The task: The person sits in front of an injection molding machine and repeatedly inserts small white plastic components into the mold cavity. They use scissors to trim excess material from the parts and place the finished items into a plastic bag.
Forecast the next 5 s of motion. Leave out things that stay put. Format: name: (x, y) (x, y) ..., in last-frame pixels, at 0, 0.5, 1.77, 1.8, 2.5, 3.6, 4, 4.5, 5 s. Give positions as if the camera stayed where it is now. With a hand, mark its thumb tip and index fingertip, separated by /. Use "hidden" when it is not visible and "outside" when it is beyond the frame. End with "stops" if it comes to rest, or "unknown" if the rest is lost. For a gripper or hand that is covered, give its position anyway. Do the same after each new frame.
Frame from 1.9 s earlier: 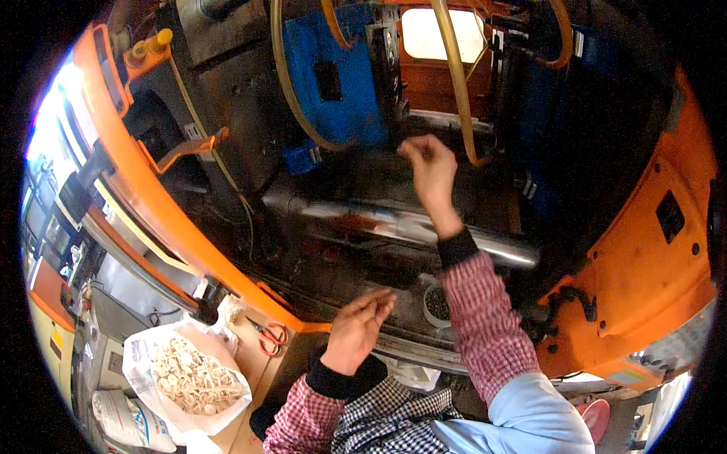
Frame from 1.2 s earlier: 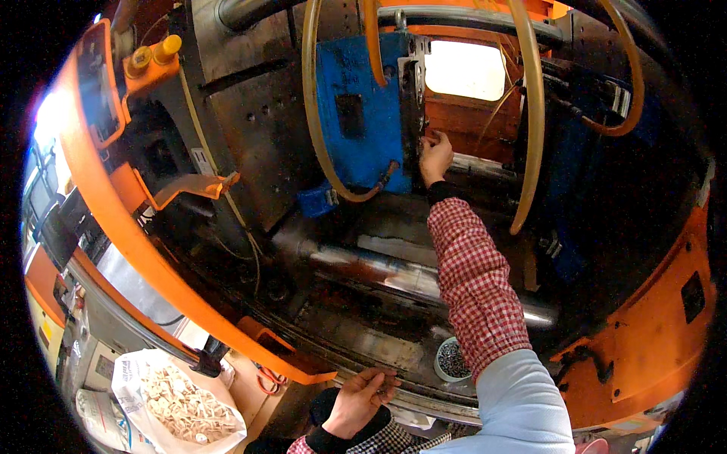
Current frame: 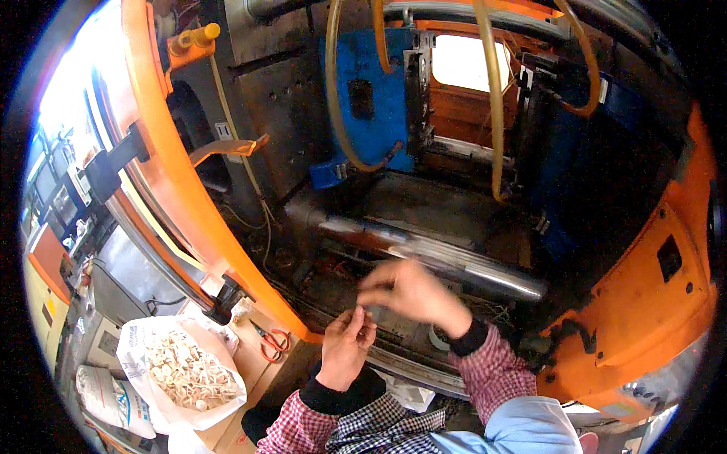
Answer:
small metal insert pin: (362, 306) (387, 308) (430, 108) (421, 110) (424, 109) hidden hidden hidden hidden
small metal insert pin: hidden hidden hidden hidden hidden (432, 108) (429, 86) (432, 84) hidden
left hand: (361, 312)/(369, 316) (362, 297)/(375, 311) (362, 331)/(371, 336) (361, 332)/(369, 337) (358, 333)/(371, 336) (356, 308)/(372, 302) (354, 325)/(371, 328) (362, 329)/(375, 335) (340, 305)/(360, 312)
right hand: (369, 299)/(369, 289) (378, 314)/(376, 304) (428, 109)/(433, 110) (422, 109)/(427, 110) (422, 120)/(422, 109) (434, 113)/(440, 113) (429, 85)/(432, 86) (432, 98)/(431, 85) (353, 318)/(355, 305)

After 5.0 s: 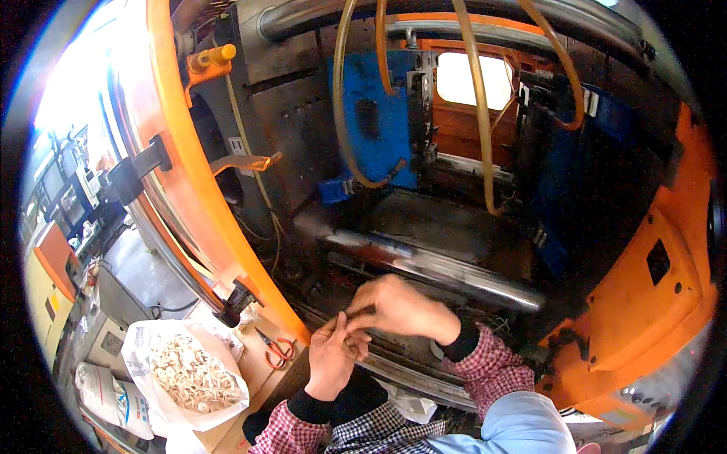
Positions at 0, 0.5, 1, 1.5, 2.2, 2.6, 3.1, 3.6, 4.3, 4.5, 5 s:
orange sliding safety door: (191, 204) (191, 204) (191, 204) (191, 204) (191, 204) (189, 207) (264, 186) (399, 292) (340, 253) stops
small metal insert pin: (348, 316) (404, 173) (434, 88) (424, 88) (428, 106) hidden hidden hidden hidden hidden hidden
left hand: (341, 315)/(359, 322) (256, 342)/(225, 318) (207, 300)/(202, 289) (204, 300)/(203, 293) (208, 299)/(203, 292) (212, 294)/(215, 292) (299, 354)/(299, 341) (547, 451)/(544, 433) (576, 449)/(581, 428) (354, 412)/(348, 392) (209, 394)/(206, 385)
right hand: (353, 326)/(355, 314) (410, 177)/(409, 175) (434, 87)/(436, 87) (425, 88)/(429, 89) (427, 116)/(425, 98) (427, 129)/(429, 111) (334, 438)/(319, 426) (365, 428)/(355, 421) (302, 383)/(300, 374) (285, 360)/(288, 344) (283, 350)/(290, 359)

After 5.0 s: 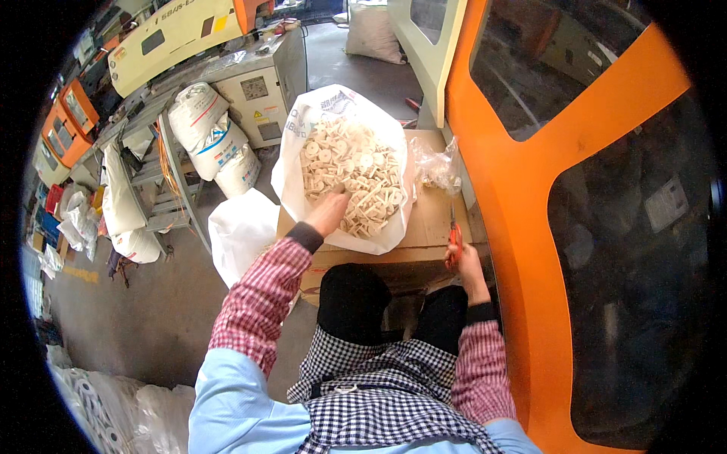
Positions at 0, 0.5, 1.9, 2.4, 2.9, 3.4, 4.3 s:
red-handled scissors: (454, 238) (407, 268) (398, 233) (373, 256) (375, 244) (379, 242) (373, 241)
white molded plastic part with runner: (344, 191) (347, 190) (347, 197) (324, 181) (326, 188) (332, 189) (335, 189)
left hand: (343, 206)/(348, 196) (327, 189)/(325, 189) (333, 195)/(330, 196) (325, 193)/(327, 192) (340, 201)/(341, 197) (344, 202)/(346, 197) (353, 201)/(352, 195)
right hand: (453, 240)/(446, 250) (400, 274)/(407, 278) (387, 229)/(404, 254) (372, 247)/(368, 273) (384, 220)/(369, 256) (383, 220)/(371, 254) (370, 224)/(367, 259)

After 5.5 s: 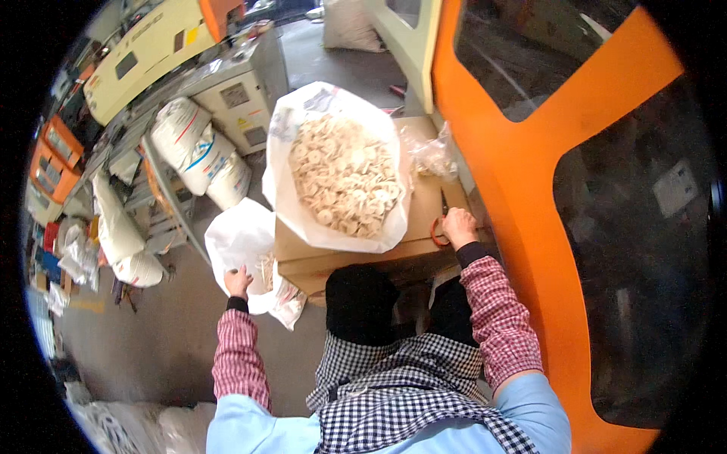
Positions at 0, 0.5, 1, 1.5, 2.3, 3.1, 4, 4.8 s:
clear plastic bag with pastry: (429, 153) (434, 143) (428, 145) (431, 155) (424, 147) (455, 204) (481, 408) (492, 433)
left hand: (243, 264)/(239, 270) (311, 320)/(314, 322) (324, 315)/(327, 314) (392, 265)/(395, 259) (400, 276)/(404, 270) (423, 271)/(408, 212) (420, 444)/(464, 422) outside
right hand: (443, 216)/(455, 218) (426, 161)/(450, 152) (419, 158)/(437, 153) (422, 169)/(444, 164) (419, 165)/(430, 162) (437, 258)/(446, 224) (529, 430)/(554, 367) (568, 449)/(575, 409)

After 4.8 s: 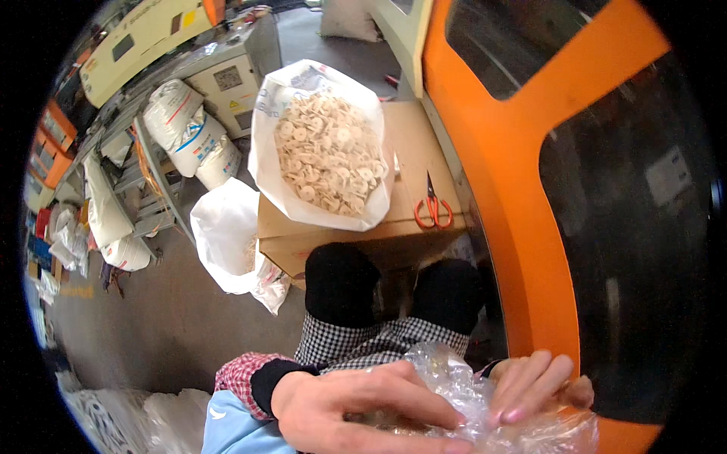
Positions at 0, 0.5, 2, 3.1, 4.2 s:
orange sliding safety door: (579, 187) (579, 187) (586, 149) (548, 153) (548, 153)
clear plastic bag with pastry: (477, 414) outside outside (647, 361) (588, 419)
white molded plastic part with runner: hidden hidden hidden (672, 205) (649, 291)
left hand: outside/(431, 443) outside outside (630, 409)/(635, 368) outside/(571, 414)

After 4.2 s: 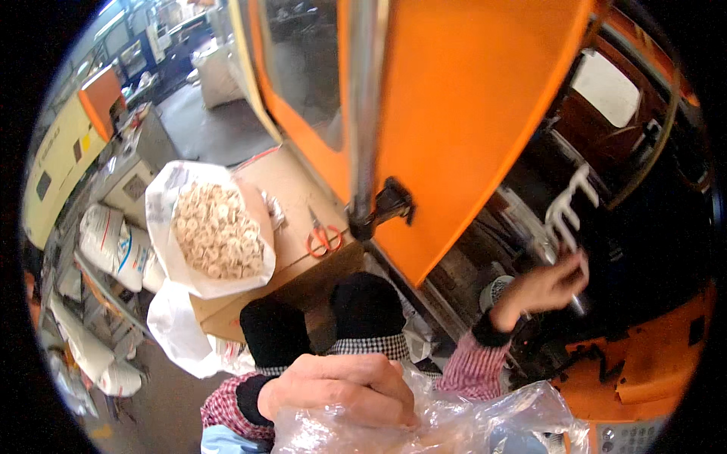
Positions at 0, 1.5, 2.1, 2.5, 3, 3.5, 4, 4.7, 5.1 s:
clear plastic bag with pastry: (426, 426) (246, 439) (272, 388) (282, 356) (280, 333) (278, 328) (296, 306) (296, 174) (303, 193)
left hand: outside/(404, 419) (244, 442)/(247, 409) (263, 394)/(257, 353) (248, 357)/(257, 317) (240, 328)/(243, 305) (256, 332)/(256, 306) (279, 301)/(276, 269) (290, 171)/(287, 162) (302, 205)/(286, 203)
right hand: (576, 256)/(578, 249) (268, 399)/(258, 381) (282, 350)/(277, 339) (286, 281)/(283, 272) (292, 301)/(284, 292) (304, 271)/(291, 263) (304, 271)/(302, 261) (332, 281)/(325, 267) (333, 291)/(322, 284)

